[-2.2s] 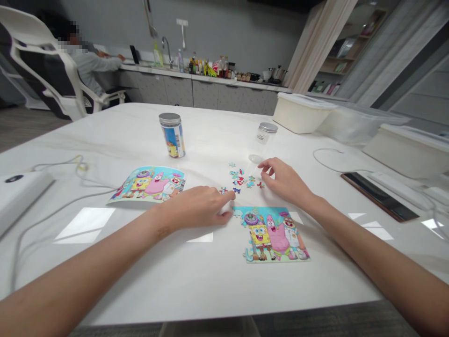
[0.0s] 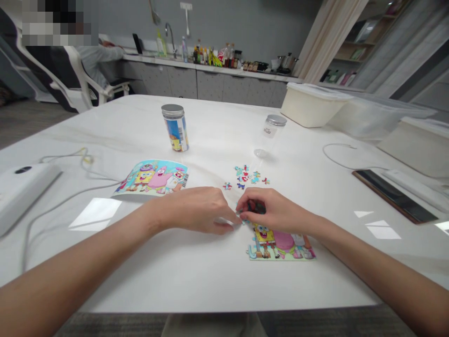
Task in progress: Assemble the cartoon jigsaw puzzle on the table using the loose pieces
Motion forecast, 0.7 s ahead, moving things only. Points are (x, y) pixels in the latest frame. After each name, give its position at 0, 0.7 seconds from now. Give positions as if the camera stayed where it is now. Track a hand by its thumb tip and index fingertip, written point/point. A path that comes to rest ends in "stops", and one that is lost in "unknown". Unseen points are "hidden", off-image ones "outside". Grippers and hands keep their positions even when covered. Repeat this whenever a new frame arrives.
left hand: (226, 224)/(237, 231) (233, 220)/(232, 220)
right hand: (244, 214)/(239, 215) (254, 217)/(247, 213)

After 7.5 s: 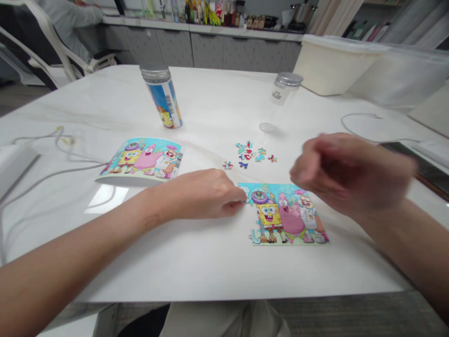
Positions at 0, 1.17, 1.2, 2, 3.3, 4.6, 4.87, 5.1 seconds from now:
left hand: (234, 202)/(231, 209) (232, 201)/(221, 209) (233, 201)/(221, 209) (237, 204)/(230, 208) stops
right hand: (293, 148)/(285, 188) (258, 184)/(275, 202) (258, 184)/(276, 202) (258, 189)/(281, 204) (257, 189)/(283, 203) (258, 192)/(283, 204) (258, 190)/(280, 205) (268, 161)/(261, 164)

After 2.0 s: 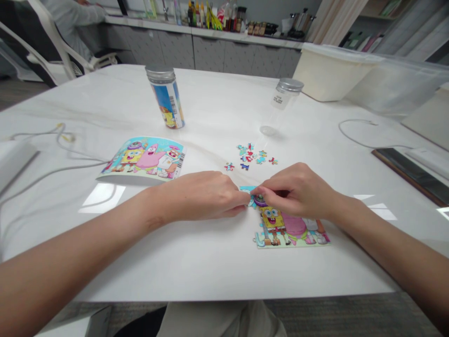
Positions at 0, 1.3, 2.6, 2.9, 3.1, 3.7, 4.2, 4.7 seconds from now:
right hand: (260, 190)/(282, 205) (259, 191)/(284, 204) (260, 193)/(284, 205) (260, 191)/(281, 206) (269, 163)/(262, 166) (273, 164)/(274, 163) (273, 163)/(268, 159) (268, 164)/(261, 160)

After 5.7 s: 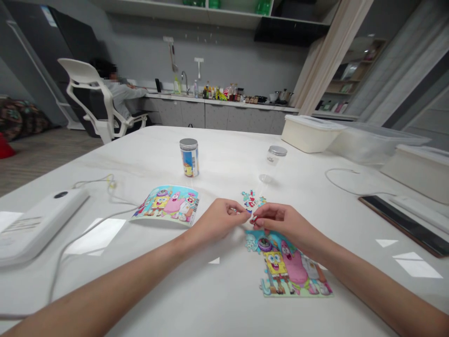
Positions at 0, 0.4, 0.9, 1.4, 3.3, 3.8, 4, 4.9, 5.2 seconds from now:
left hand: (252, 216)/(248, 222) (256, 223)/(251, 227) stops
right hand: (254, 220)/(253, 219) (255, 219)/(252, 211) (256, 219)/(257, 215) (257, 220)/(257, 215) (260, 205)/(252, 202) (262, 201)/(259, 199) (262, 201)/(262, 195) (262, 200)/(261, 200) (261, 203)/(258, 204)

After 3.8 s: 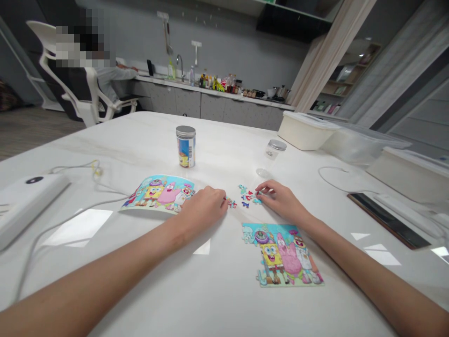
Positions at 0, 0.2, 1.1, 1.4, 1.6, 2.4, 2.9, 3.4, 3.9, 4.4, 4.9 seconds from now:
small red and multicolored puzzle piece: hidden hidden hidden hidden hidden hidden hidden (235, 205) (224, 198) (227, 200) (230, 204)
teal and orange puzzle piece: (257, 199) (258, 200) (263, 201) (257, 204) (277, 210) stops
teal and red puzzle piece: (243, 189) (243, 189) (243, 189) (243, 189) (243, 189) (252, 193) (253, 201) (255, 225) (268, 195) (267, 193) hidden
right hand: (259, 195)/(256, 193) (259, 194)/(259, 189) (260, 194)/(258, 193) (258, 197)/(255, 198) (254, 196)/(244, 189) (255, 194)/(252, 194) (256, 202)/(254, 194) (258, 231)/(253, 226) (269, 192)/(266, 188) (272, 190)/(267, 189) (262, 206)/(257, 202)

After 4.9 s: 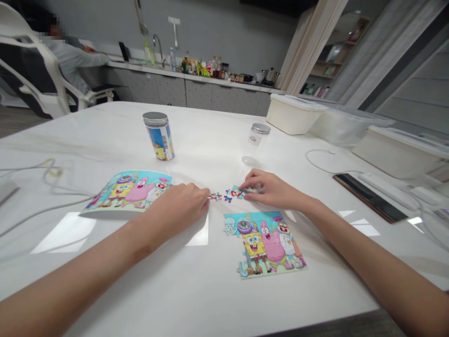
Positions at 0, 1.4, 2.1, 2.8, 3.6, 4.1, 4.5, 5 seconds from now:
left hand: (203, 198)/(198, 205) (202, 200)/(204, 202) (199, 202)/(200, 201) (221, 211)/(219, 203) (220, 206)/(212, 204) (220, 208)/(212, 204) (220, 209)/(212, 203) (230, 199)/(230, 199)
right hand: (245, 195)/(240, 192) (255, 181)/(252, 181) (260, 179)/(253, 180) (252, 192)/(243, 185) (241, 195)/(231, 196) (243, 193)/(235, 189) (243, 197)/(234, 192) (237, 197)/(232, 190)

